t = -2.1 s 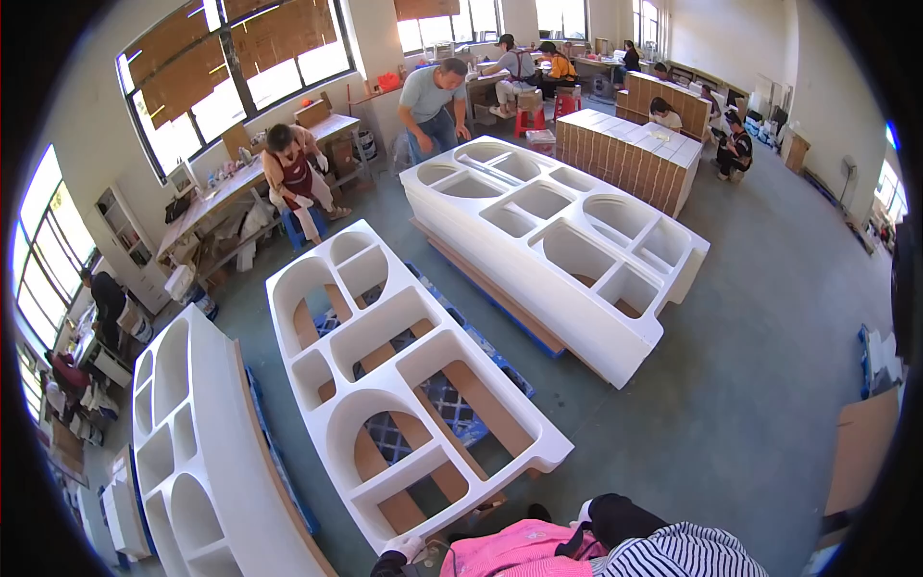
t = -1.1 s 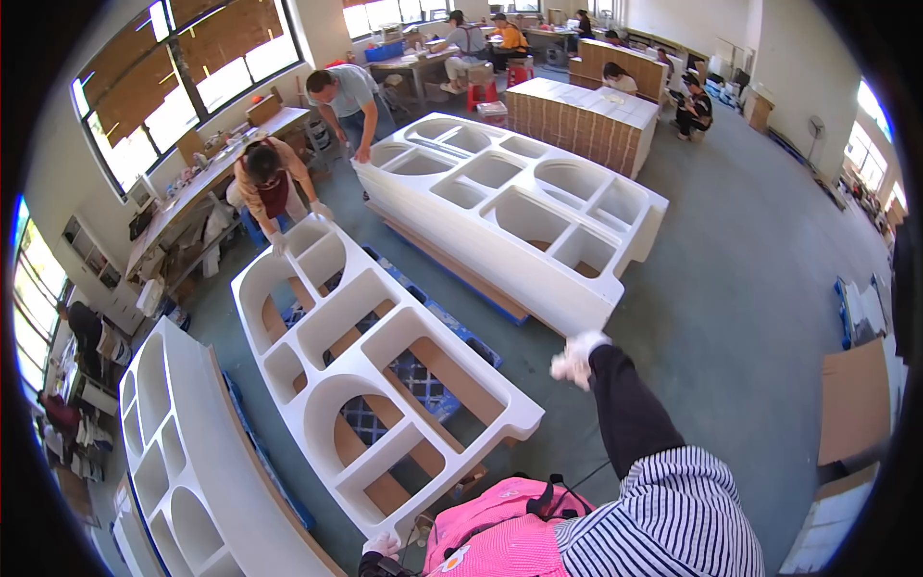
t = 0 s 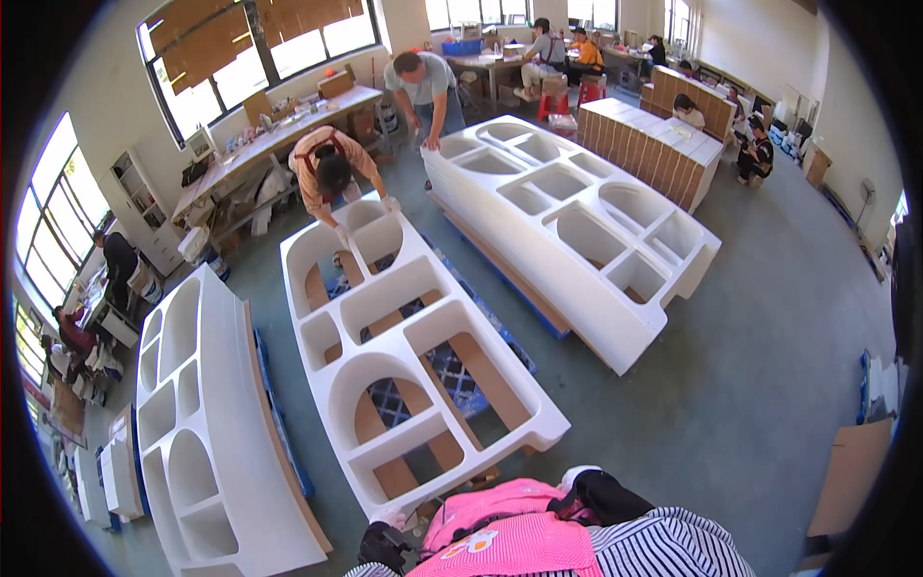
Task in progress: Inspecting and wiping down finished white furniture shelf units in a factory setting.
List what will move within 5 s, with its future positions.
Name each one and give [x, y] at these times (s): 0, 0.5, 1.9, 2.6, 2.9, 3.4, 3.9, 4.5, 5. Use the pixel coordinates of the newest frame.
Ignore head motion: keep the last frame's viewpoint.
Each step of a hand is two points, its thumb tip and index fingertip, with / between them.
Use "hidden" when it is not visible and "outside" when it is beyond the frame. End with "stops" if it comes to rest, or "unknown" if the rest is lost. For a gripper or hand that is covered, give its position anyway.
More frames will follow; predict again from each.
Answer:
white cut-out shelf front panel: [394, 329] [394, 329] [394, 329] [394, 329] [394, 329] [390, 333] [372, 332] [422, 371] [372, 319]
small pale pink wiping rag: hidden hidden hidden hidden hidden hidden hidden [585, 556] [549, 550]
left hand: [398, 507]/[401, 510] [358, 523]/[361, 525] [399, 529]/[403, 525] [401, 522]/[407, 521] [408, 524]/[412, 525] [409, 532]/[409, 531] [398, 522]/[391, 517] [449, 471]/[442, 455] [438, 469]/[435, 472]
right hand: [557, 491]/[568, 489] [559, 495]/[569, 495] [557, 494]/[566, 491] [559, 493]/[569, 493] [558, 494]/[569, 489] [563, 494]/[572, 492] [561, 487]/[572, 484] [577, 553]/[588, 554] [540, 547]/[554, 546]

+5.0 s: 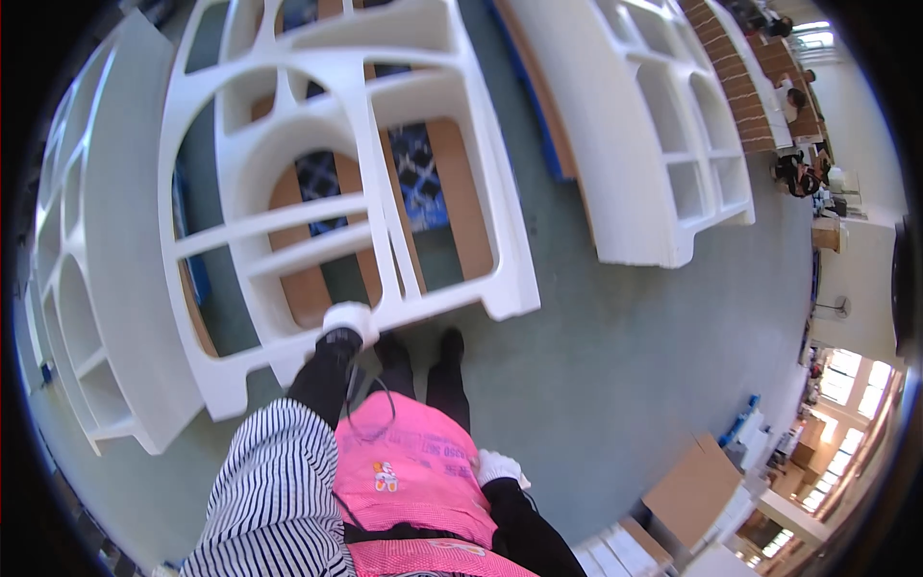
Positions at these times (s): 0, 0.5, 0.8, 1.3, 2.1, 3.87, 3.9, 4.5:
white cut-out shelf front panel: [329, 69] [267, 53] [262, 50] [284, 55] outside [650, 42] [656, 47] [667, 55]
small pale pink wiping rag: [477, 464] [489, 427] [483, 419] [494, 424] hidden [727, 325] [729, 324] [740, 283]
left hand: [367, 329]/[361, 327] [312, 394]/[300, 384] [314, 406]/[302, 395] [331, 418]/[320, 408] [496, 335]/[481, 315] [710, 207]/[706, 204] [711, 208]/[706, 204] [728, 227]/[717, 219]
right hand: [470, 460]/[482, 460] [484, 425]/[495, 420] [483, 418]/[488, 413] [483, 429]/[489, 425] [525, 430]/[526, 427] [729, 321]/[722, 324] [731, 319]/[725, 322] [738, 282]/[740, 288]

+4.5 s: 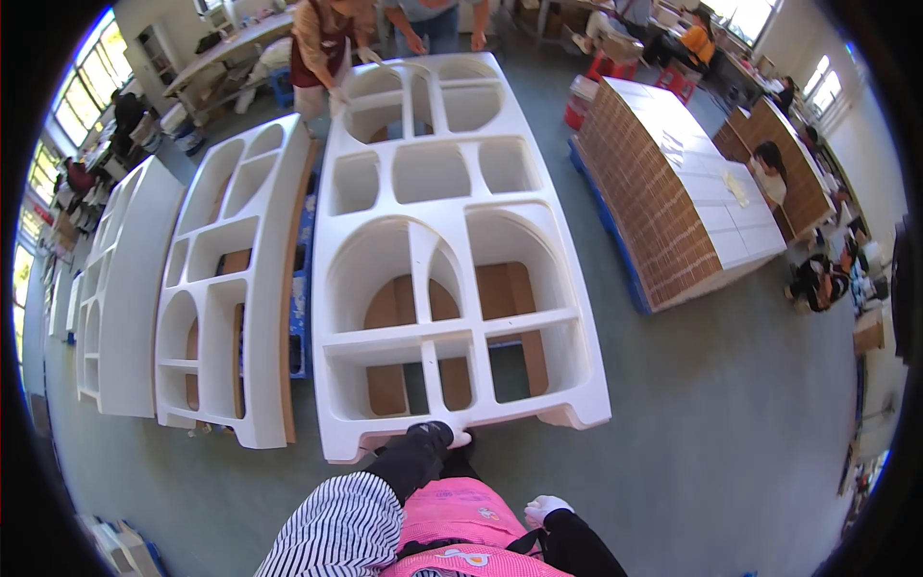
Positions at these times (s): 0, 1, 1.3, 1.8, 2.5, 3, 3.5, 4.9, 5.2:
small pale pink wiping rag: [532, 512] [432, 461] [454, 464] [388, 455] [421, 471] [441, 452] hidden hidden hidden
left hand: [461, 439]/[461, 425] [236, 457]/[237, 453] [173, 382]/[181, 379] [232, 415]/[234, 406] [306, 575]/[304, 573] [302, 563]/[298, 559] [320, 539]/[329, 535] [340, 548]/[346, 543] [341, 547]/[346, 542]
right hand: [526, 511]/[530, 519] [427, 469]/[436, 464] [441, 464]/[452, 460] [377, 448]/[385, 444] [420, 472]/[429, 475] [446, 464]/[451, 467] [463, 459]/[471, 457] [458, 453]/[467, 447] [457, 450]/[465, 445]

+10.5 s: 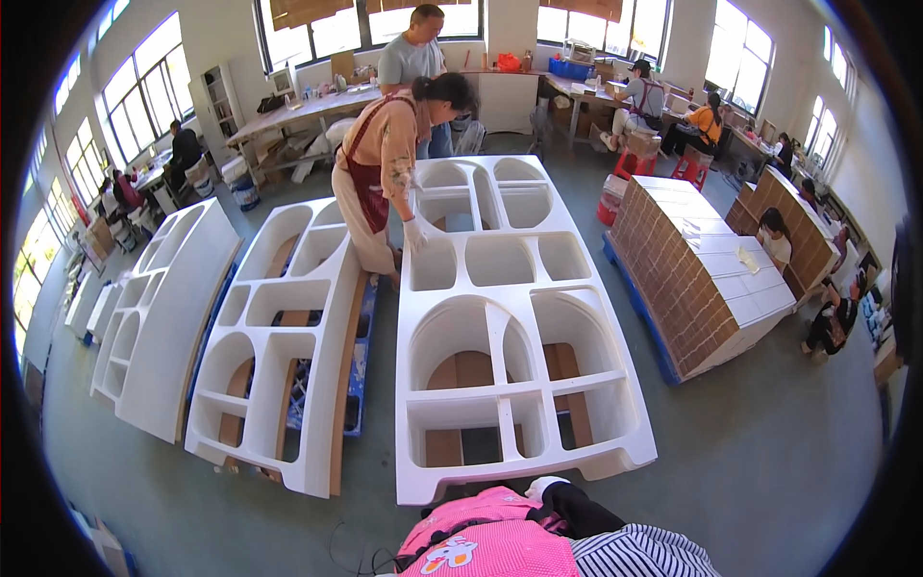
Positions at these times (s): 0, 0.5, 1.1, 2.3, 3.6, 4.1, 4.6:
left hand: [390, 547]/[389, 547] [366, 539]/[365, 539] [378, 554]/[375, 553] outside stops

